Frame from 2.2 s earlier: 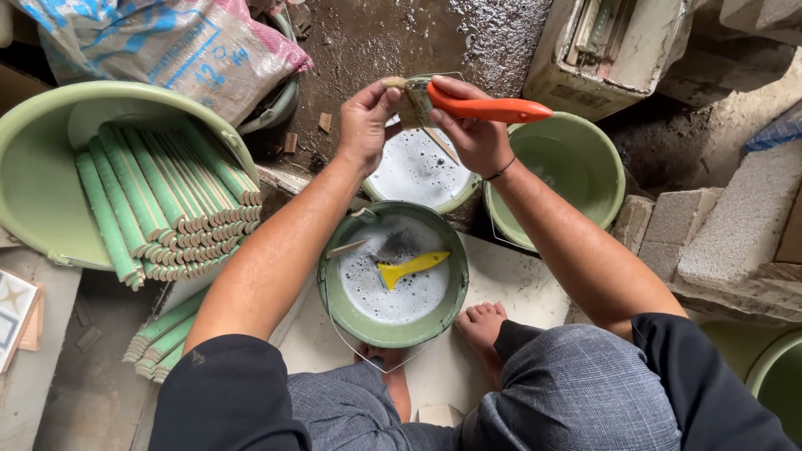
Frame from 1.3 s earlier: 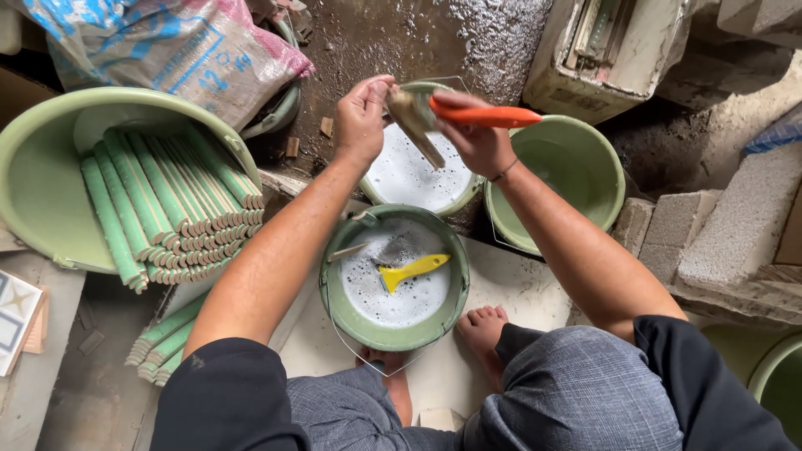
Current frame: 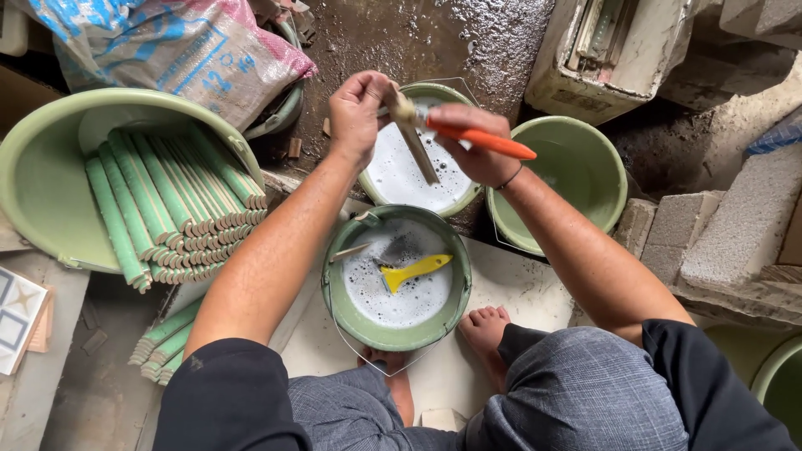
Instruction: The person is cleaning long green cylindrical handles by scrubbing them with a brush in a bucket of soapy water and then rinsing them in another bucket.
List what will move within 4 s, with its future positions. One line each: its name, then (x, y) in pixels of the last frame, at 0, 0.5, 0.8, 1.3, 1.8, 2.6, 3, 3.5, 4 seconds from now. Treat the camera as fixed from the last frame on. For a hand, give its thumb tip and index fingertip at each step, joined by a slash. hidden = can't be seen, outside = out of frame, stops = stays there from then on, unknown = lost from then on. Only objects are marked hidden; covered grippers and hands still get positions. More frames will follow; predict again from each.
orange-handled paintbrush: (464, 133) (448, 153) (445, 154) (467, 152) (469, 147) (523, 83) (512, 94) (540, 88) (500, 111)
long green ribbed strip with tan back: (412, 139) (399, 122) (400, 121) (370, 94) (403, 124) (413, 119) (410, 116) (420, 107) (424, 135)
left hand: (380, 79)/(388, 78) (368, 70)/(372, 72) (369, 68)/(373, 69) (312, 39)/(321, 42) (406, 128)/(431, 105) (401, 124)/(412, 110) (395, 112)/(405, 103) (422, 102)/(424, 88) (419, 103)/(430, 82)
right hand: (436, 134)/(432, 117) (428, 153)/(422, 142) (423, 147)/(417, 134) (448, 173)/(437, 162) (459, 145)/(443, 141) (473, 97)/(490, 56) (471, 105)/(478, 76) (500, 93)/(511, 66) (464, 107)/(484, 72)

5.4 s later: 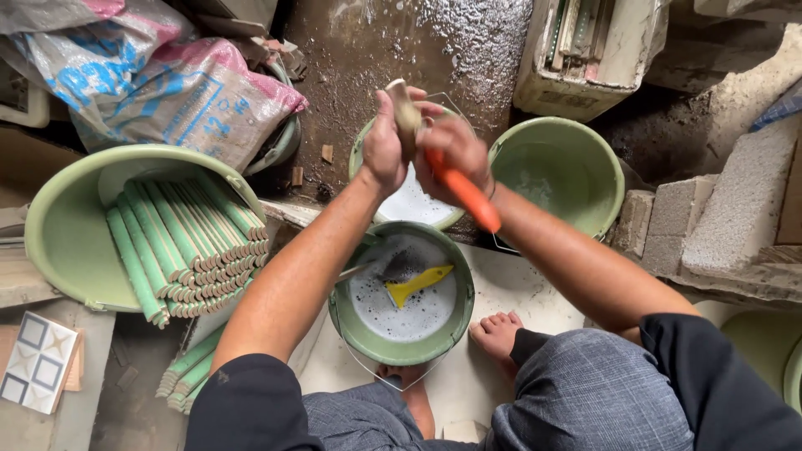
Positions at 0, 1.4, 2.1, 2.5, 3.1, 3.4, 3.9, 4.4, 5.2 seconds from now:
orange-handled paintbrush: (449, 173) (461, 171) (437, 198) (436, 199) (451, 145) (440, 192) (445, 186) (444, 192) (452, 160)
long green ribbed strip with tan back: (407, 132) (417, 151) (392, 126) (395, 127) (410, 150) (385, 128) (385, 135) (382, 137) (401, 158)
left hand: (378, 91)/(426, 96) (397, 101)/(455, 113) (348, 74)/(415, 84) (359, 79)/(414, 94) (386, 95)/(433, 102) (352, 79)/(407, 91) (337, 81)/(391, 97) (328, 81)/(384, 92) (375, 90)/(415, 99)
right hand: (421, 149)/(421, 139) (416, 152)/(414, 136) (413, 179)/(402, 167) (411, 178)/(404, 166) (417, 114)/(415, 102) (416, 177)/(407, 166) (415, 170)/(408, 162) (413, 181)/(404, 175) (415, 150)/(407, 135)

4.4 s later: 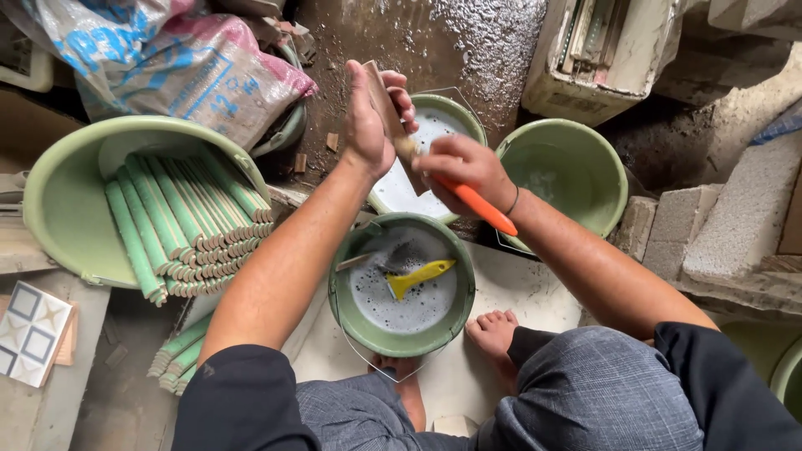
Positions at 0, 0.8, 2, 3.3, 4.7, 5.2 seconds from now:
orange-handled paintbrush: (456, 187) (468, 154) (470, 182) (468, 187) (560, 107) (475, 179)
long green ribbed strip with tan back: (396, 128) (413, 150) (397, 138) (403, 138) (414, 158) (421, 137)
left hand: (347, 66)/(401, 83) (393, 79)/(431, 92) (367, 75)/(425, 65) (370, 71)/(440, 68) (433, 106)/(448, 82) (402, 69)/(430, 90)
right hand: (425, 173)/(417, 167) (431, 142)/(424, 126) (428, 179)/(418, 166) (431, 186)/(417, 177) (511, 76)/(513, 60) (439, 158)/(438, 142)

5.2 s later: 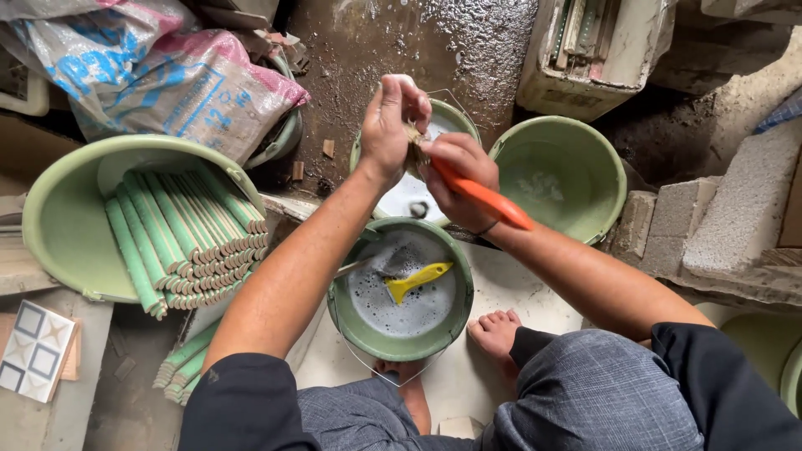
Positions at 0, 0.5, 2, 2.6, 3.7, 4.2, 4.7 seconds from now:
orange-handled paintbrush: (464, 184) (496, 146) (459, 199) (470, 200) (491, 173) (506, 158) (474, 165)
long green ribbed strip with tan back: (410, 144) hidden (395, 114) hidden (345, 279) stops
left hand: (386, 78)/(415, 97) (408, 185)/(393, 190) (359, 67)/(408, 64) unknown
right hand: (426, 165)/(425, 150) (459, 135)/(461, 117) (428, 175)/(423, 166) (442, 194)/(435, 185) (463, 159)/(460, 148) (479, 146)/(477, 134) (445, 165)/(440, 158)

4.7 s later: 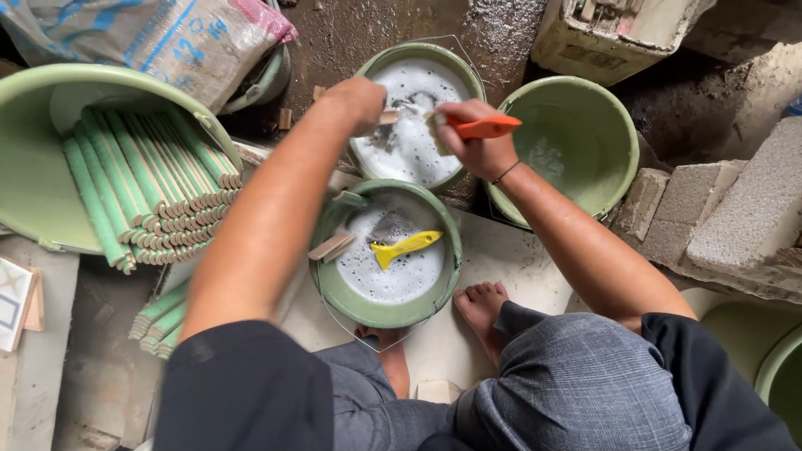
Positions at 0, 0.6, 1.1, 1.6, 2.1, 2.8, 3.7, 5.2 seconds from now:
orange-handled paintbrush: (474, 128) (472, 100) (488, 76) (478, 88) (465, 99) (487, 76) (505, 38) (450, 138)
long green ribbed strip with tan back: (383, 118) (382, 106) (415, 125) (409, 139) (406, 147) (412, 148) (412, 128) (407, 84)
left hand: (363, 123)/(373, 117) (384, 109)/(383, 94) (424, 131)/(429, 125) (423, 143)/(431, 136) (428, 145)/(432, 145) (428, 146)/(434, 141) (423, 107)/(431, 103) (379, 34)/(432, 31)
right hand: (442, 125)/(436, 116) (433, 101)/(435, 72) (451, 107)/(438, 85) (455, 122)/(435, 106) (445, 129)/(426, 117) (458, 115)/(440, 99) (462, 53)/(461, 20) (419, 107)/(416, 86)

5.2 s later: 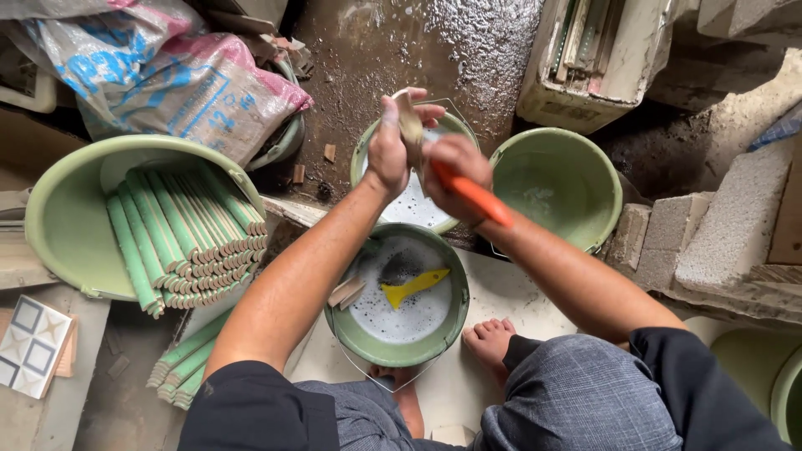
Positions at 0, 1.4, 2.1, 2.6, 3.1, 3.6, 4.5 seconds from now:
orange-handled paintbrush: (454, 180) (453, 198) (455, 193) (450, 208) (451, 202) (452, 182) (451, 183)
long green ribbed strip with tan back: (414, 138) (409, 143) (407, 134) (388, 118) (389, 123) (394, 124) (403, 133)
left hand: (389, 99)/(433, 95) (383, 99)/(430, 105) (379, 92)/(422, 97) (341, 63)/(385, 69) (341, 67)/(381, 71) (347, 76)/(386, 81) (364, 89)/(401, 96)
right hand: (425, 156)/(423, 139) (424, 176)/(416, 167) (423, 167)/(419, 157) (431, 191)/(423, 179) (430, 185)/(422, 176) (427, 167)/(422, 156) (424, 168)/(420, 155)

